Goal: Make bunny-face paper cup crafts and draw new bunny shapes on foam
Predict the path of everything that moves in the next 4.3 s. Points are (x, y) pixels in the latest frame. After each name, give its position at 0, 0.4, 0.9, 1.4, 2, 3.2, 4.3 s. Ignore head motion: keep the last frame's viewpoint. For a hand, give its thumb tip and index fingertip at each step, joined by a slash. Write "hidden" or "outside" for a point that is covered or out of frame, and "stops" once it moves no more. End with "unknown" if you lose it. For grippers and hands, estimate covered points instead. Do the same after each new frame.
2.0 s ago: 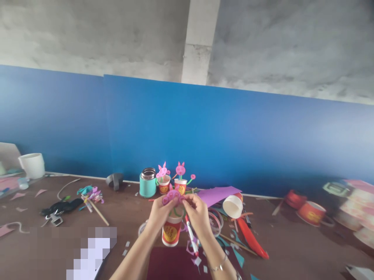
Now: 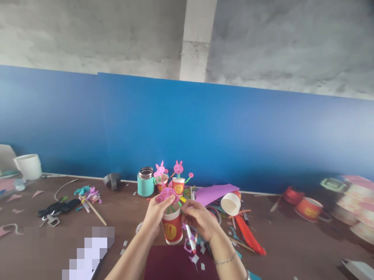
red paper cup with pink bunny face: (172, 222) (174, 225) (175, 226) (175, 228) (177, 230) (177, 226) (187, 219)
left hand: (176, 195)/(175, 196) (175, 195)/(173, 200) (176, 195)/(174, 203) (176, 195)/(174, 204) (178, 196)/(178, 200) (172, 191)/(173, 191) (185, 205)/(173, 181)
right hand: (181, 206)/(185, 211) (182, 206)/(185, 211) (183, 208)/(187, 212) (183, 209)/(186, 214) (183, 213)/(187, 205) (179, 208)/(178, 202) (191, 194)/(192, 199)

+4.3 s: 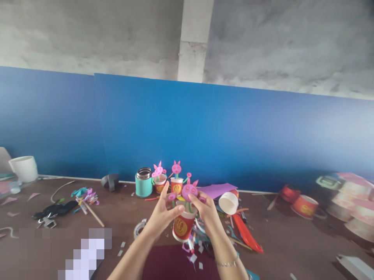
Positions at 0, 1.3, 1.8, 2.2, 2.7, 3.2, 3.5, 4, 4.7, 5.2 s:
red paper cup with pink bunny face: (185, 219) hidden (165, 191) (164, 190) (166, 190) (172, 186) (176, 183) (169, 185) (167, 190) (166, 191)
red pen: (152, 199) (152, 199) (152, 199) (152, 199) (152, 199) (149, 202) (148, 204) (144, 212) (136, 226) (136, 223)
yellow glue tube: (181, 198) hidden hidden hidden hidden hidden hidden (166, 206) hidden hidden
left hand: (183, 205)/(171, 182) (139, 184)/(133, 180) (141, 185)/(137, 181) stops

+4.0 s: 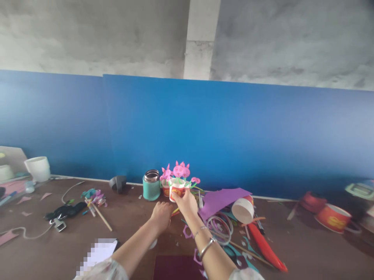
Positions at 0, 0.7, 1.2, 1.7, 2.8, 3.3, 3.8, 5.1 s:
red paper cup with pink bunny face: (178, 188) (175, 194) (175, 195) (176, 195) (170, 199) (170, 199) (170, 198) (174, 198)
purple foam sheet: (221, 199) (221, 199) (221, 199) (221, 199) (221, 199) (221, 199) (221, 199) (245, 201)
red pen: (151, 216) (144, 231) (144, 228) hidden hidden hidden (174, 228) (174, 228)
yellow glue tube: (175, 211) hidden hidden hidden hidden (193, 218) stops
right hand: (174, 192)/(181, 192) (170, 202)/(180, 201) (171, 205)/(180, 203) (173, 203)/(181, 201) (179, 192)/(180, 196) unknown

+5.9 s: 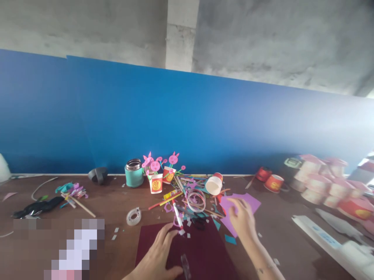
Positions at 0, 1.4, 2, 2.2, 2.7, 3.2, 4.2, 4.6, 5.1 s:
plain red paper cup: (214, 184) (215, 183) (186, 204) (168, 203) (161, 204) (168, 210) (163, 211) stops
black-handled scissors: (198, 222) (198, 222) (198, 222) (198, 222) (194, 217) (191, 211) (186, 221) (183, 223) (184, 226)
left hand: (173, 271)/(177, 231) (167, 247)/(176, 232) (172, 232)/(164, 202) (175, 213)/(166, 198) (166, 205)/(166, 199) (172, 215)/(171, 197) (164, 207)/(162, 198) (162, 206)/(163, 201) (165, 207)/(165, 209)
right hand: (232, 208)/(224, 202) (223, 186)/(221, 184) (195, 198)/(197, 197) (184, 199)/(183, 205) (200, 224)/(188, 206) (182, 213)/(186, 195) (178, 226)/(180, 199) (182, 234)/(175, 207) (184, 237)/(174, 210)

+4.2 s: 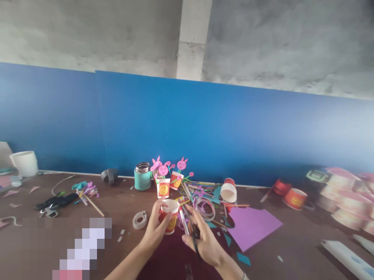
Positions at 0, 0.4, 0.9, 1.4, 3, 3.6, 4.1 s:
black-handled scissors: (193, 230) (190, 233) (191, 236) (192, 237) (189, 239) stops
left hand: (170, 213)/(168, 203) (168, 211)/(169, 207) (171, 213)/(171, 215) (169, 214)/(171, 208) (172, 214)/(172, 218) (172, 215)/(172, 218) (174, 217)/(174, 221)
right hand: (185, 236)/(187, 207) (188, 246)/(182, 215) (190, 249)/(181, 218) (190, 252)/(181, 220) (194, 252)/(183, 219) (191, 254)/(182, 221) (184, 253)/(182, 221)

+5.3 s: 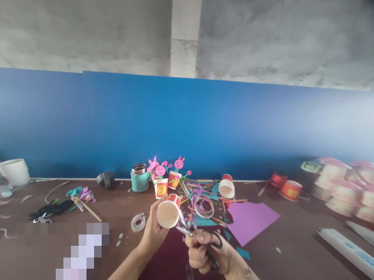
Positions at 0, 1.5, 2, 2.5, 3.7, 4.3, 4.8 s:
plain red paper cup: (169, 212) (178, 222) (171, 216) stops
black-handled scissors: (198, 239) (194, 220) (194, 226) (189, 237) stops
left hand: (170, 217)/(163, 199) (186, 236)/(179, 211) (179, 220)/(171, 204) (171, 216)/(162, 198) (171, 218)/(168, 214) (171, 218)/(170, 216) (171, 218)/(170, 217)
right hand: (198, 244)/(202, 247) (190, 228)/(186, 218) (188, 235)/(187, 224) (187, 256)/(186, 242) (186, 259)/(186, 246) stops

